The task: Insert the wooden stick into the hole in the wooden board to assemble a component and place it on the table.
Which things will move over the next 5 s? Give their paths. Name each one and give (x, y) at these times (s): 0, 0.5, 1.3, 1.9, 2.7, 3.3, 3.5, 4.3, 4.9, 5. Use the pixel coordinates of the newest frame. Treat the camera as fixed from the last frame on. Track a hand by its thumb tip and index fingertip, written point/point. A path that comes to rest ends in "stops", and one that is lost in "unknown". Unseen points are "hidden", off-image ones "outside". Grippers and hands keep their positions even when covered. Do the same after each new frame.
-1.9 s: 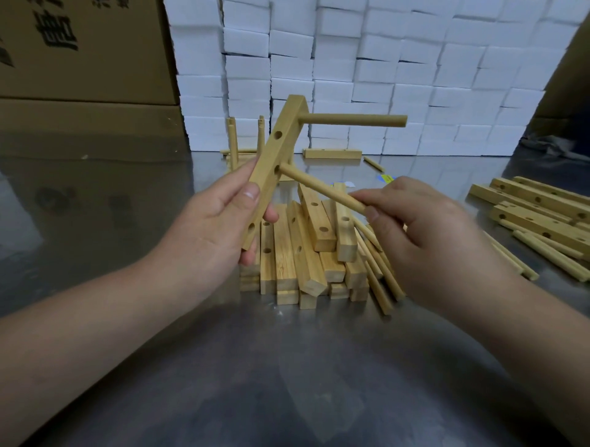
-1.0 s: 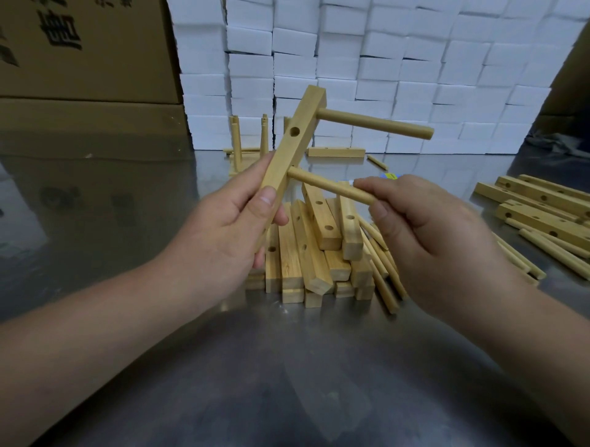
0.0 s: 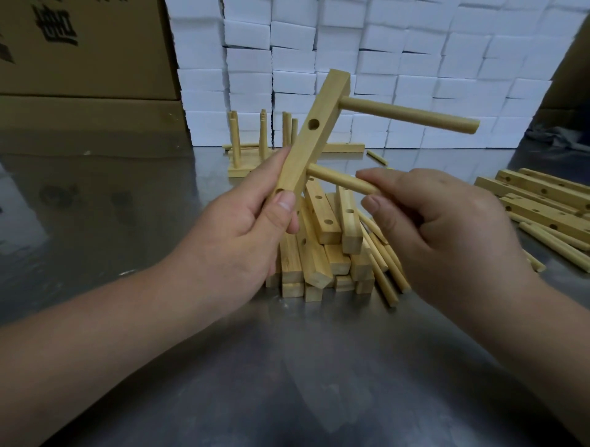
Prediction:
wooden bar with holes and a peg: (302, 159) (306, 156) (259, 149) (258, 160) (253, 144) (253, 146) (253, 147) (277, 140) (288, 141) (288, 138)
round wooden stick: (361, 186) (358, 193) (321, 160) (315, 168) (315, 140) (315, 143) (316, 145) (350, 145) (364, 156) (363, 154)
round wooden stick: hidden hidden hidden hidden (316, 203) (312, 210) (312, 213) (322, 219) (326, 228) (324, 222)
left hand: (293, 186)/(304, 131) (289, 196)/(305, 131) (253, 180)/(277, 167) (250, 186)/(270, 166) (243, 181)/(263, 146) (241, 177)/(259, 140) (243, 177)/(262, 141) (265, 186)/(287, 131) (276, 191)/(293, 130) (272, 183)/(297, 130)
right hand: (369, 192)/(344, 172) (365, 197)/(343, 213) (417, 166)/(386, 170) (369, 221)/(378, 230) (352, 210)/(333, 201) (352, 216)/(327, 207) (350, 219)/(326, 213) (336, 225)/(313, 207) (333, 225)/(332, 260) (331, 213)/(332, 257)

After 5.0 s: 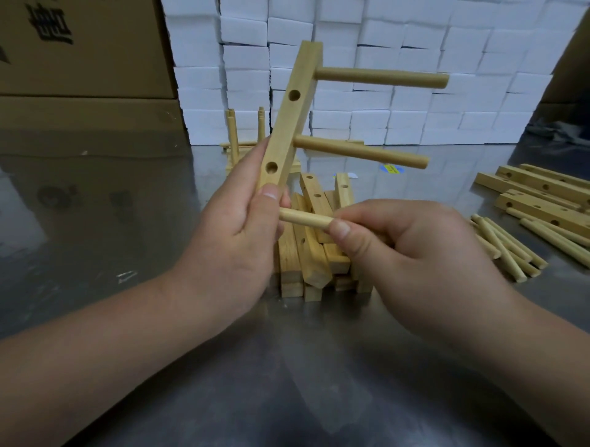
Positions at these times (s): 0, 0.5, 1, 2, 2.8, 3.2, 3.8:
wooden bar with holes and a peg: (285, 135) (275, 166) (328, 179) (219, 189) (263, 174) stops
round wooden stick: (361, 151) (283, 86) (327, 96) (216, 151) (259, 145) (264, 143) (262, 139)
round wooden stick: (323, 222) (191, 99) (245, 98) (171, 155) (227, 146) (233, 141) (229, 139)
left hand: (269, 182)/(294, 128) (228, 175)/(254, 181) (215, 131)/(269, 176) (184, 190)/(175, 187) (230, 176)/(223, 177) (234, 169)/(229, 174) (215, 165)/(208, 168)
right hand: (329, 213)/(331, 257) (385, 167)/(382, 152) (373, 181)/(375, 184) (391, 175)/(382, 155) (383, 188)/(367, 192) (375, 193)/(358, 205) (379, 197)/(369, 194)

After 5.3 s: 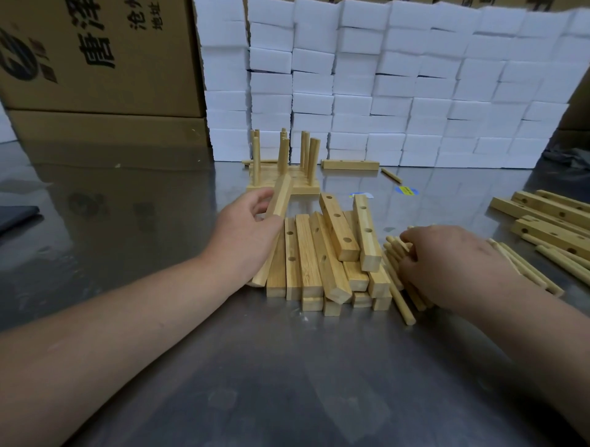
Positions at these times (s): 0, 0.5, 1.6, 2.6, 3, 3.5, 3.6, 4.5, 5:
wooden bar with holes: (272, 229) (290, 200) (285, 204) (306, 230) (300, 230) (302, 229) (301, 228) (304, 231) (350, 177)
round wooden stick: hidden (394, 205) (392, 214) (386, 200) (388, 203) (384, 209) (384, 206) (386, 213) (425, 174)
left hand: (275, 213)/(277, 182) (289, 201)/(288, 151) (305, 201)/(291, 174) (326, 200)/(341, 163) (317, 198)/(343, 159) (319, 197)/(343, 159) (319, 197)/(345, 160) (332, 200)/(361, 155) (346, 190)/(360, 162)
right hand: (409, 244)/(402, 245) (395, 204)/(376, 183) (389, 221)/(380, 207) (394, 218)/(380, 180) (396, 222)/(378, 187) (385, 226)/(370, 189) (394, 222)/(370, 186) (375, 205)/(371, 243) (434, 173)/(410, 179)

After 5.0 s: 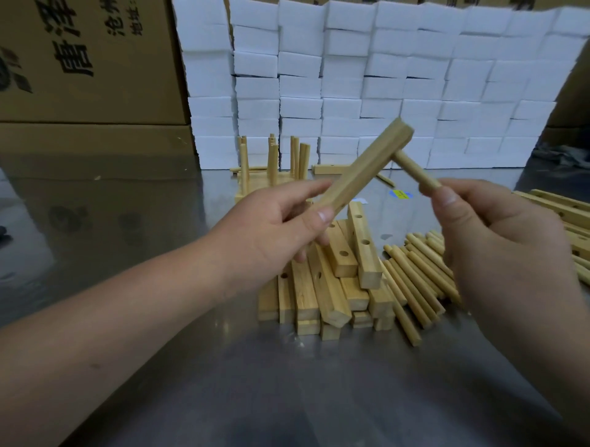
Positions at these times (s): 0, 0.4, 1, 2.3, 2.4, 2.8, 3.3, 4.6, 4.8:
wooden bar with holes: (346, 189) (299, 158) (291, 173) (312, 165) (316, 166) (319, 162) (323, 151) (285, 157) (299, 162)
round wooden stick: (429, 182) (376, 122) (356, 127) (384, 122) (388, 126) (397, 122) (412, 111) (348, 125) (372, 143)
round wooden stick: hidden hidden hidden (343, 228) (346, 228) (351, 234) (354, 242) (320, 225) (327, 242)
round wooden stick: hidden hidden hidden hidden hidden hidden hidden (427, 221) (383, 204)
left hand: (341, 201)/(354, 170) (280, 166)/(298, 191) (269, 186)/(295, 196) (292, 176)/(322, 194) (296, 177)/(326, 192) (303, 176)/(331, 187) (304, 176)/(324, 149) (261, 179)/(290, 184) (272, 184)/(301, 175)
right hand: (439, 180)/(412, 188) (436, 190)/(422, 206) (370, 259)/(359, 258) (372, 237)/(345, 222) (373, 236)/(343, 224) (359, 241)/(339, 237) (351, 247)/(340, 274) (431, 241)/(453, 259) (399, 239)/(407, 251)

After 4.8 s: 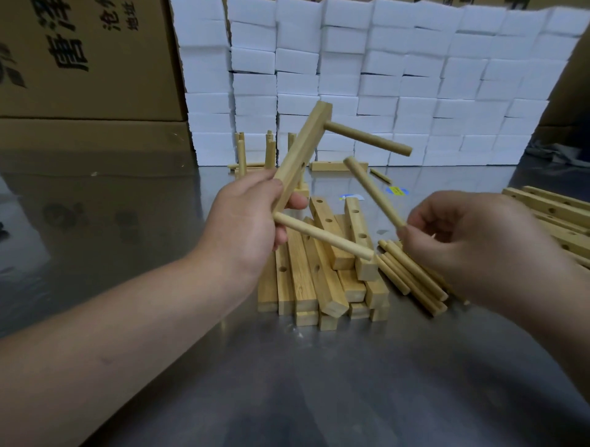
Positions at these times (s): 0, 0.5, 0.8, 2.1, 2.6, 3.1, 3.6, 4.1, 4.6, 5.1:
wooden bar with holes: (298, 157) (320, 172) (314, 171) (332, 174) (331, 174) (308, 150) (349, 212) (374, 195) (249, 196) (252, 217)
round wooden stick: (369, 138) (401, 161) (394, 156) (423, 160) (420, 167) (391, 105) (446, 131) (454, 128) (277, 156) (283, 181)
round wooden stick: (324, 236) (334, 257) (331, 252) (354, 275) (346, 277) (335, 189) (272, 133) (306, 122) (198, 164) (208, 189)
round wooden stick: (380, 198) (370, 211) (368, 206) (383, 207) (381, 209) (368, 131) (360, 129) (378, 123) (240, 158) (247, 183)
left hand: (271, 179)/(299, 170) (291, 187)/(318, 160) (288, 184)/(316, 160) (321, 191)/(336, 154) (322, 188)/(342, 152) (288, 160)/(305, 178) (308, 185)/(327, 228) (310, 185)/(306, 170) (206, 193)/(198, 186) (216, 218)/(208, 211)
right hand: (395, 232)/(403, 243) (392, 225)/(372, 226) (392, 223)/(370, 212) (392, 215)/(368, 219) (391, 207)/(372, 232) (449, 183)/(403, 170) (399, 210)/(391, 188) (426, 189)/(422, 170) (440, 184)/(436, 171) (427, 195)/(414, 188)

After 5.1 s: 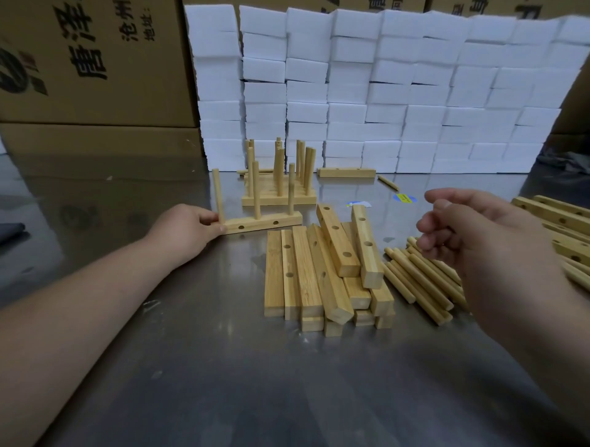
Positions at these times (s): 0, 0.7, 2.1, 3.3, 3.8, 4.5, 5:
wooden bar with holes: (260, 223) (287, 206) stops
round wooden stick: (291, 189) (315, 177) stops
round wooden stick: (218, 195) (253, 178) stops
round wooden stick: (256, 190) (284, 177) stops
wooden bar with holes: (367, 246) (367, 246) (367, 246) (370, 237) (356, 226) (354, 206) (341, 193)
round wooden stick: hidden hidden hidden (400, 246) (406, 230) (410, 209) (394, 233)
left hand: (225, 223)/(218, 216) (256, 202)/(250, 206) (242, 190)/(245, 206) (352, 264)/(352, 224) (318, 231)/(333, 194) (329, 213)/(340, 193) (316, 212)/(334, 189)
right hand: (433, 205)/(420, 198) (410, 214)/(395, 220) (398, 259)/(385, 241) (400, 234)/(389, 235) (401, 237)/(399, 229) (412, 223)/(406, 217) (384, 240)/(378, 236)

